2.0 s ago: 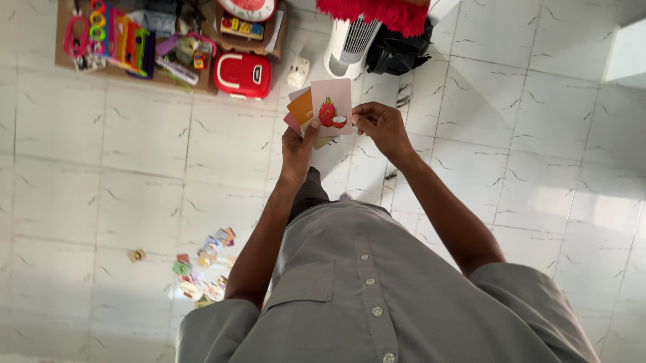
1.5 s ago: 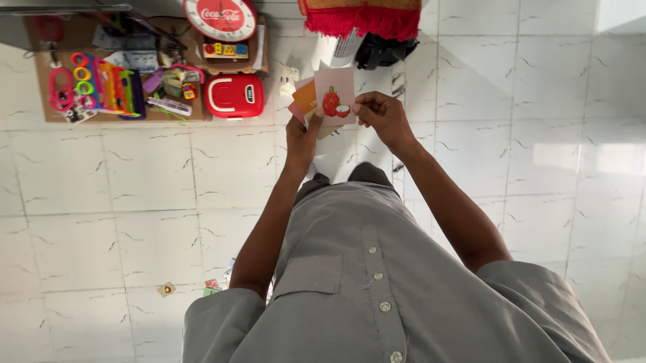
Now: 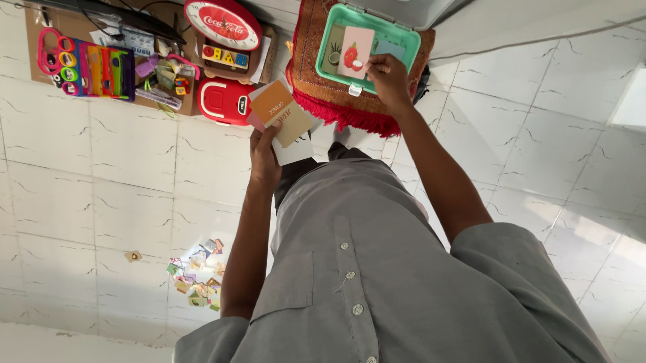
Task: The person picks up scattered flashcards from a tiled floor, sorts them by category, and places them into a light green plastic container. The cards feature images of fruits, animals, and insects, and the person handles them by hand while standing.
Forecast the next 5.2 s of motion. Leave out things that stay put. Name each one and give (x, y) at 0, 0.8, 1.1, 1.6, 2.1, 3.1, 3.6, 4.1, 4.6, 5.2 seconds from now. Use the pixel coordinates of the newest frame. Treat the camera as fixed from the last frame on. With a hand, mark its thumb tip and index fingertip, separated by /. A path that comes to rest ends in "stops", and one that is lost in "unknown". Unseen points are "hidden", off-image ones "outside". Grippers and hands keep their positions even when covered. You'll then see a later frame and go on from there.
dragon fruit flashcard: (356, 52) (341, 52) (333, 48) (333, 48) (333, 48) hidden hidden hidden hidden hidden
orange fruit flashcard: (281, 114) (282, 96) (292, 81) (320, 58) (358, 46) (337, 52) stops
white ant flashcard: (295, 148) (270, 123) (256, 120) (256, 118) (270, 124) (259, 138) (281, 155) (357, 116) (387, 66) (379, 67)
lychee flashcard: hidden hidden hidden (283, 71) (280, 83) (276, 87) (296, 88) (310, 92) (306, 94) (299, 95)
pink crab flashcard: (255, 121) (255, 103) (262, 94) (271, 90) (266, 103) (262, 105) (278, 98) (285, 96) (280, 99) (274, 100)
left hand: (275, 125)/(279, 116) (278, 115)/(281, 105) (291, 103)/(291, 94) (302, 96)/(304, 89) (292, 104)/(293, 97) (289, 107)/(290, 100) (309, 104)/(306, 93) (301, 107)/(308, 98) (298, 109)/(303, 103) (292, 111)/(297, 106)
right hand: (367, 65)/(369, 62) (351, 65)/(359, 57) (327, 65)/(326, 53) (345, 66)/(335, 59) (374, 43)/(377, 35) (338, 67)/(335, 58) (334, 81)/(331, 76) (396, 40)/(396, 34) (406, 50)/(411, 45) (401, 56)/(406, 51)

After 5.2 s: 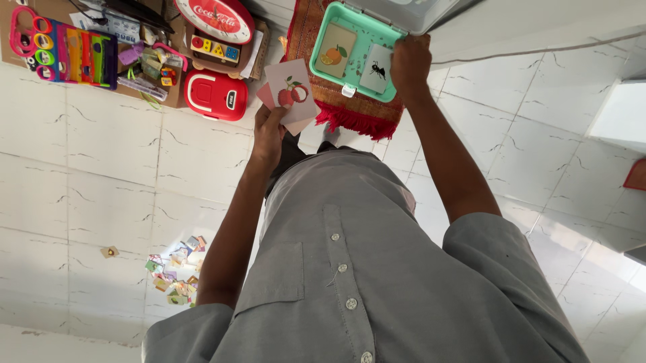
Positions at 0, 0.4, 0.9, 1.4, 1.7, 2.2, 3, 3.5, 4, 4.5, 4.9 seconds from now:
white ant flashcard: (378, 69) (364, 82) (364, 82) (364, 82) (364, 82) (364, 82) hidden hidden hidden hidden hidden
lychee flashcard: (292, 92) (295, 88) (308, 82) (336, 54) (360, 37) (344, 54) (336, 51) stops
pink crab flashcard: (265, 96) (268, 93) (275, 90) (290, 100) (286, 103) (278, 110) (280, 107) (298, 91) (329, 94) (372, 58) (379, 69)
left hand: (283, 108)/(288, 103) (286, 105)/(291, 96) (303, 100)/(300, 90) (277, 100)/(293, 97) (274, 110)/(285, 102) (270, 114)/(280, 115) (275, 114)/(281, 106) (296, 101)/(292, 89) (325, 105)/(325, 95) (309, 101)/(293, 72) (302, 99)/(291, 79)
right hand: (396, 58)/(400, 53) (385, 64)/(386, 50) (328, 63)/(325, 50) (350, 44)/(347, 26) (376, 30)/(380, 14) (362, 47)/(367, 35) (355, 49)/(359, 33) (347, 54)/(346, 52) (346, 62)/(341, 60) (388, 45)/(389, 38) (393, 58)/(395, 51)

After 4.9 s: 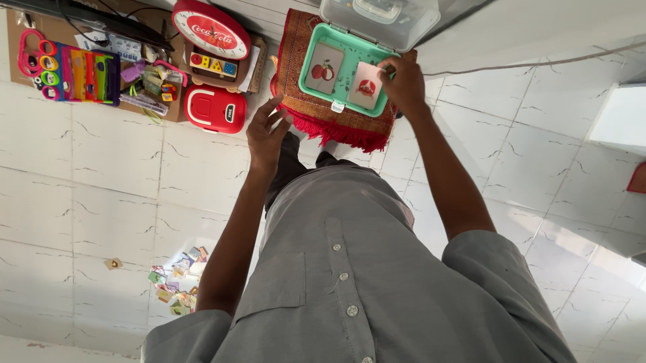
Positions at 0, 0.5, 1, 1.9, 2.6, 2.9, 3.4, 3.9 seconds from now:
left hand: (289, 118)/(279, 98) (293, 117)/(285, 97) (296, 122)/(287, 103) (260, 138)/(259, 123) (236, 225)/(236, 209) (237, 276)/(249, 262) (244, 329)/(255, 322) (236, 319)/(236, 301)
right hand: (379, 74)/(382, 67) (380, 75)/(383, 71) (353, 88)/(365, 63) (334, 91)/(339, 73) (301, 174)/(294, 165) (302, 210)/(295, 205) (258, 258)/(252, 255) (214, 256)/(211, 255)

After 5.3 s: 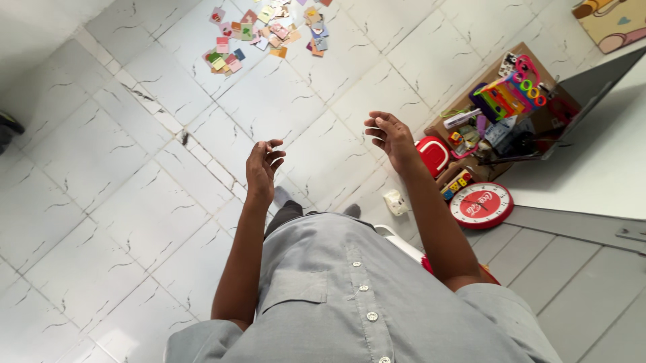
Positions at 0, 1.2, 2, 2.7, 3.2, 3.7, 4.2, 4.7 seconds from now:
left hand: (260, 143)/(268, 152) (197, 79)/(203, 86) (138, 1)/(146, 6) outside outside outside (214, 13)/(218, 15) (219, 51)/(218, 59)
right hand: (381, 120)/(372, 115) (315, 58)/(310, 56) outside outside outside outside outside (254, 6)/(257, 3)

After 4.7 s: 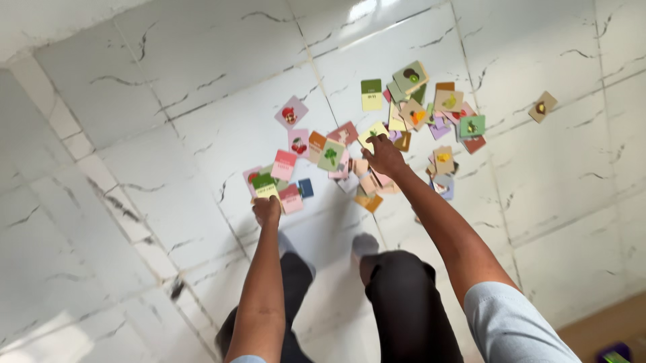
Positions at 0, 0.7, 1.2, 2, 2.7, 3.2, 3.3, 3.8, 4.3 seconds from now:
green celery flashcard: (331, 154) (331, 154) (337, 150) (368, 111) (416, 105) outside outside hidden hidden
yellow bee flashcard: hidden hidden hidden hidden (397, 97) outside outside hidden hidden
dusty pink animal flashcard: (343, 134) (343, 134) (352, 121) (366, 99) (419, 72) hidden hidden hidden hidden
red and pink octopus flashcard: (284, 164) (284, 164) (307, 155) (324, 115) (322, 91) hidden hidden hidden hidden
green and yellow turtle flashcard: (265, 187) (295, 178) (315, 176) (336, 137) (355, 125) (492, 177) (569, 214) hidden hidden
left hand: (272, 192)/(266, 197) (301, 174)/(266, 169) (313, 163)/(296, 163) (326, 129)/(321, 126) (334, 114)/(323, 112) (441, 161)/(364, 124) unknown
right hand: (363, 151)/(368, 140) (355, 149)/(355, 118) (354, 149)/(353, 137) (372, 113)/(370, 113) (423, 107)/(413, 103) outside outside unknown

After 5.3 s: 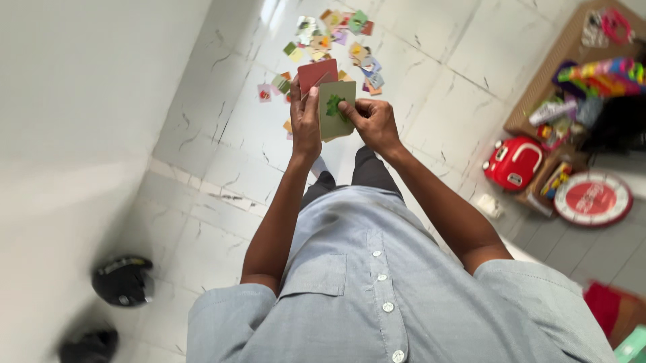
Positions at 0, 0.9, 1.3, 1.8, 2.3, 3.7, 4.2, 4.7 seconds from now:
green celery flashcard: (337, 109) (529, 224) (563, 285) (605, 328) outside (625, 335) (626, 329) outside
yellow bee flashcard: hidden (508, 244) (535, 298) (595, 313) outside outside outside outside
dusty pink animal flashcard: (321, 78) (533, 205) (556, 262) (610, 295) outside outside outside outside
red and pink octopus flashcard: (313, 70) (545, 204) (569, 260) (621, 295) outside outside outside outside
left hand: (311, 89)/(307, 69) (540, 223)/(541, 208) (553, 286)/(550, 275) (596, 310)/(597, 307) outside outside outside outside
right hand: (341, 106)/(344, 118) (541, 226)/(523, 217) (585, 298)/(585, 290) (594, 340)/(592, 335) outside (618, 344)/(620, 345) (612, 333)/(634, 346) (642, 346)/outside

